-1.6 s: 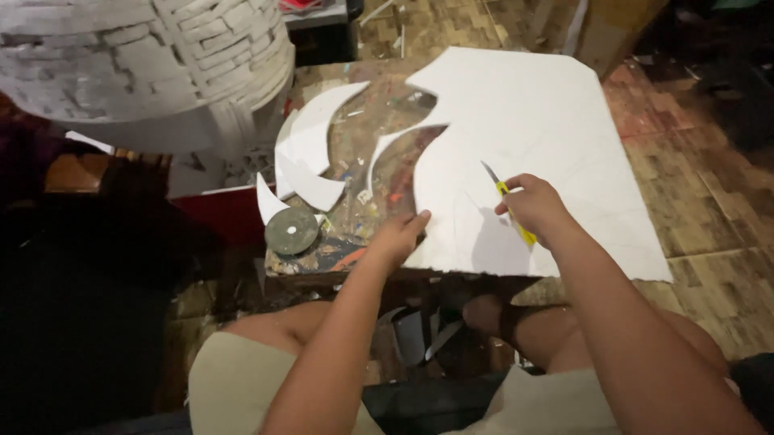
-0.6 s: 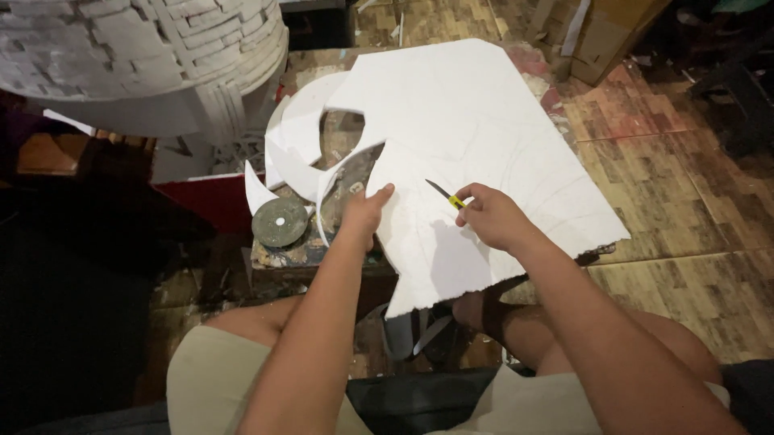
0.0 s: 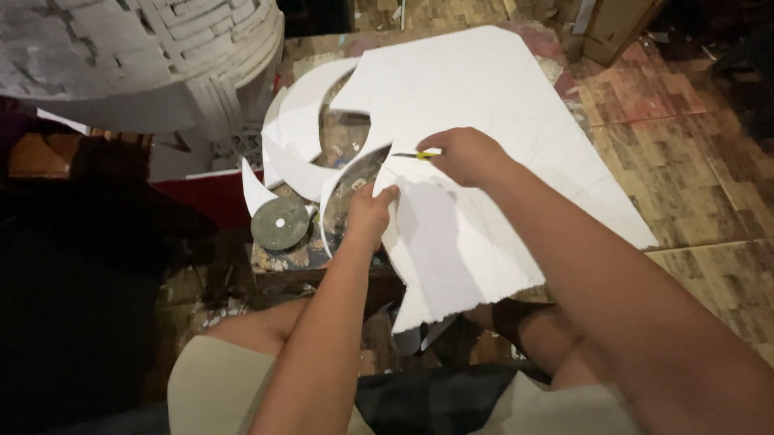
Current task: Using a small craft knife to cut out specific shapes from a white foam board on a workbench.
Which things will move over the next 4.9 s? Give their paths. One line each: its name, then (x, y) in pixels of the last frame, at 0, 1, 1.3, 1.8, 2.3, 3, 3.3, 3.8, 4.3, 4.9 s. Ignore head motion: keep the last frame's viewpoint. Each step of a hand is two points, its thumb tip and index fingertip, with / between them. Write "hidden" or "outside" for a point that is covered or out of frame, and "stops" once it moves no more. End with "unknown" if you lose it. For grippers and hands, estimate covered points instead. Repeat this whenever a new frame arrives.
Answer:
large white foam board: (484, 157) (484, 156) (484, 158) (484, 150) (486, 146) (471, 143) (473, 143) (472, 145) (471, 144) (478, 140)
yellow craft knife: (428, 155) (408, 165) (402, 168) (423, 177) (441, 190) (452, 181) (447, 181) (443, 186) (439, 189) (432, 190)
right hand: (436, 158)/(422, 148) (418, 167)/(398, 165) (413, 166)/(396, 165) (430, 180)/(418, 178) (450, 189)/(437, 187) (464, 190)/(455, 176) (459, 184)/(447, 169) (453, 190)/(443, 178) (449, 194)/(442, 187) (443, 188)/(433, 185)

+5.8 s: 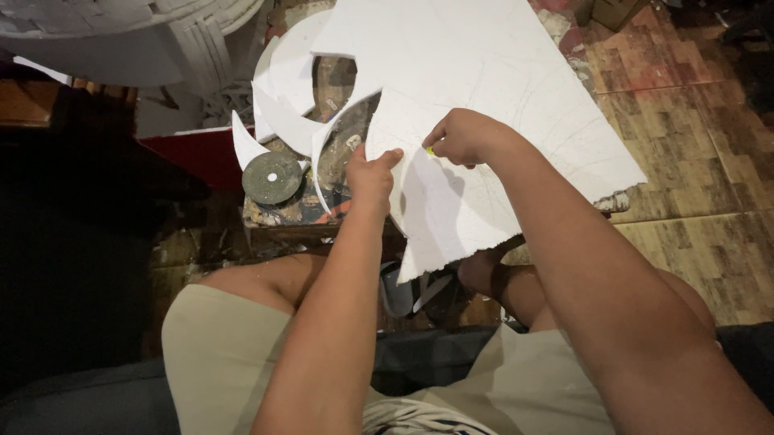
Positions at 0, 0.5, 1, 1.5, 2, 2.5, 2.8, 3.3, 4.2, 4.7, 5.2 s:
yellow craft knife: (431, 151) (434, 158) (436, 166) (444, 184) (433, 155) (422, 165) (427, 179) (434, 202) (430, 210) (430, 219) (441, 233)
left hand: (406, 153)/(383, 143) (401, 155)/(383, 148) (407, 153)/(386, 145) (398, 154)/(380, 148) (394, 137)/(374, 133) (403, 166)/(384, 166) (403, 168)/(385, 167) stops
right hand: (443, 151)/(434, 146) (445, 159)/(438, 153) (450, 168)/(440, 160) (459, 185)/(449, 179) (445, 162)/(433, 150) (433, 169)/(423, 160) (441, 181)/(430, 173) (448, 206)/(438, 198) (441, 215)/(433, 206) (444, 222)/(432, 214) (451, 240)/(441, 232)

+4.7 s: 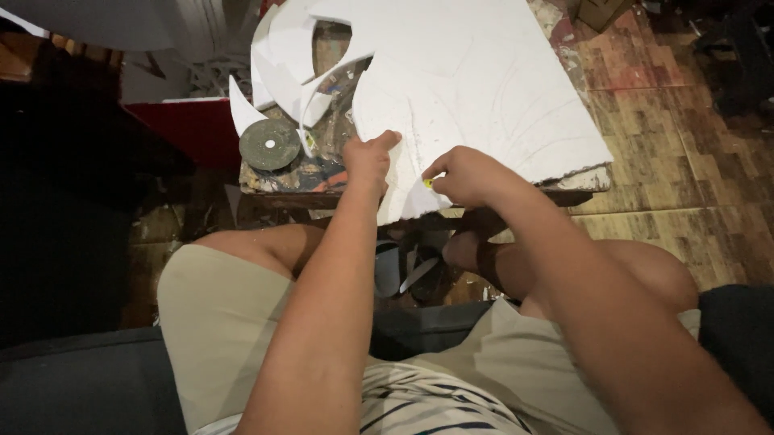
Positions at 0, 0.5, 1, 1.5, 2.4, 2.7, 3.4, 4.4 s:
large white foam board: (463, 76) (467, 77) (468, 74) (465, 60) (459, 67) (460, 65) (461, 62) (477, 43)
yellow craft knife: (428, 184) (439, 196) (431, 188) (407, 164) (411, 184) (403, 182) (562, 102) (444, 121)
leaf-shaped white foam piece: hidden hidden hidden hidden (352, 104) (353, 102) (349, 90) (355, 132)
left hand: (395, 141)/(377, 141) (397, 139)/(380, 139) (397, 129)/(381, 125) (367, 149)/(358, 152) (378, 150)/(360, 152) (375, 155)/(352, 155) (359, 163)/(354, 146) (336, 176)/(325, 173)
right hand: (442, 186)/(430, 180) (449, 202)/(439, 196) (444, 191)/(429, 187) (422, 170)/(407, 160) (423, 190)/(407, 182) (412, 184)/(400, 176) (562, 82)/(539, 65) (427, 171)/(436, 141)

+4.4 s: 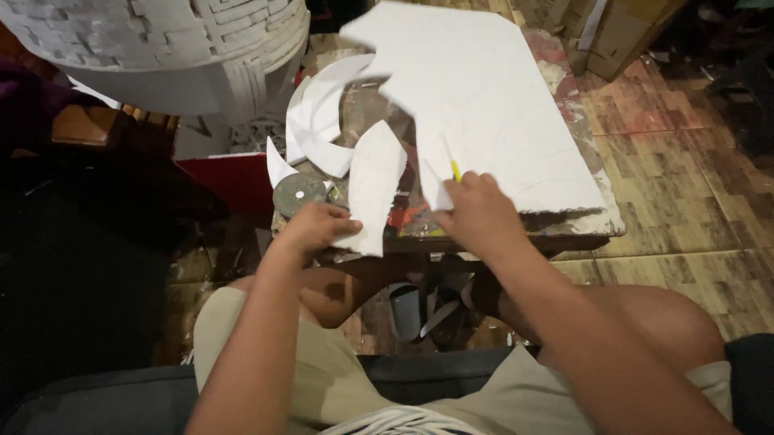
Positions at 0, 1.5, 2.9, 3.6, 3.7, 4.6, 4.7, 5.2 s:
large white foam board: (484, 106) (507, 114) (499, 145) (496, 152) stops
yellow craft knife: (456, 173) (562, 126) (533, 185) (447, 100) (445, 100) (430, 101) stops
leaf-shaped white foam piece: (375, 184) (370, 161) stops
left hand: (358, 223)/(348, 220) (432, 207)/(428, 190) (445, 136)/(427, 133) (433, 138)/(416, 134) (436, 138)/(420, 131) (429, 129)/(415, 130) stops
right hand: (442, 218)/(449, 190) (567, 145)/(557, 110) (528, 188)/(519, 190) (453, 102)/(440, 99) (450, 101)/(435, 99) (448, 88)/(444, 97) stops

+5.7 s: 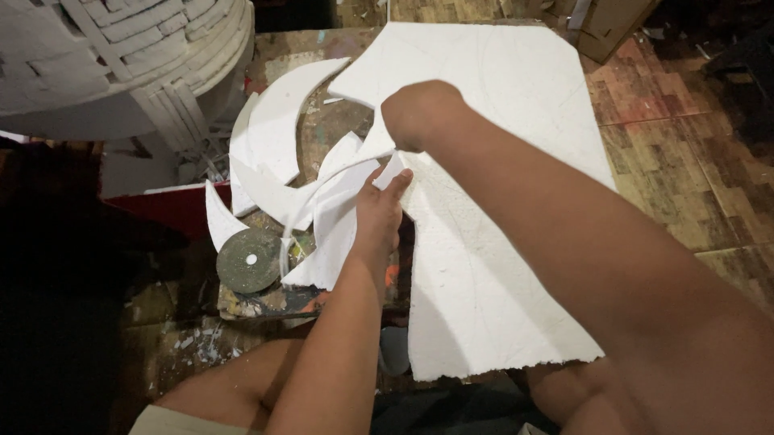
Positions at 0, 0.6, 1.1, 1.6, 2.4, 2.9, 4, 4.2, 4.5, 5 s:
yellow craft knife: hidden hidden hidden (408, 156) (419, 161) (416, 163) (428, 175) (431, 176) (435, 180) (439, 184)
left hand: (408, 170)/(386, 169) (407, 170)/(394, 166) (407, 170)/(402, 171) (412, 168)/(401, 170) (409, 173)/(386, 173) (409, 173)/(399, 173) (409, 173)/(392, 174) (408, 172)/(393, 173) (406, 174)/(394, 176) (412, 185)/(394, 186)
right hand: (422, 134)/(416, 145) (428, 137)/(419, 149) (440, 143)/(410, 151) (436, 148)/(425, 153) (442, 153)/(421, 162) (438, 154)/(414, 164) (441, 170)/(433, 173) (442, 171)/(434, 172) (446, 176)/(441, 176) (456, 184)/(445, 185)

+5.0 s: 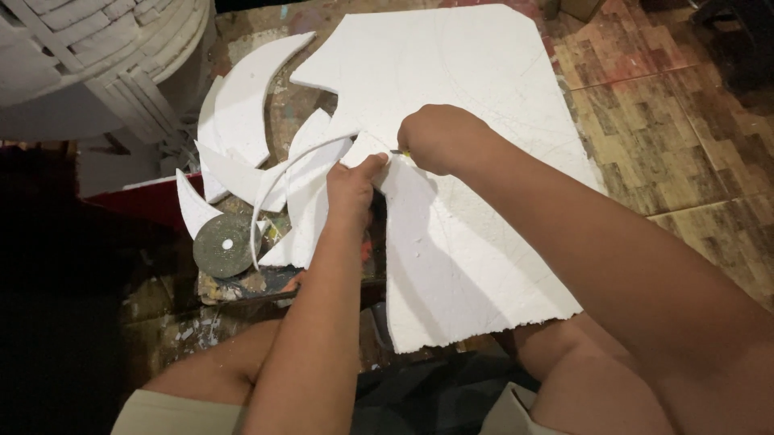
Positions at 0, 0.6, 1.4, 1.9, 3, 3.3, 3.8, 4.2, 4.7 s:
large white foam board: (467, 169) (468, 169) (469, 167) (474, 168) (467, 150) (461, 155) (465, 163) (468, 167) (467, 172)
yellow craft knife: (406, 155) (406, 160) (431, 168) (423, 171) (456, 193) (455, 201) (450, 211) (454, 226) (456, 239)
left hand: (383, 158)/(367, 161) (392, 158)/(372, 158) (382, 168)/(364, 161) (413, 181)/(386, 180) (414, 174)/(401, 171) (402, 188)/(386, 183) (415, 189)/(392, 182) (415, 190)/(386, 186) (413, 190)/(388, 180)
right hand: (423, 153)/(413, 155) (423, 155)/(411, 160) (450, 172)/(436, 174) (434, 167)/(419, 167) (465, 189)/(457, 189) (467, 201)/(459, 198) (462, 207)/(456, 206) (470, 228)/(466, 224) (468, 237)/(463, 231)

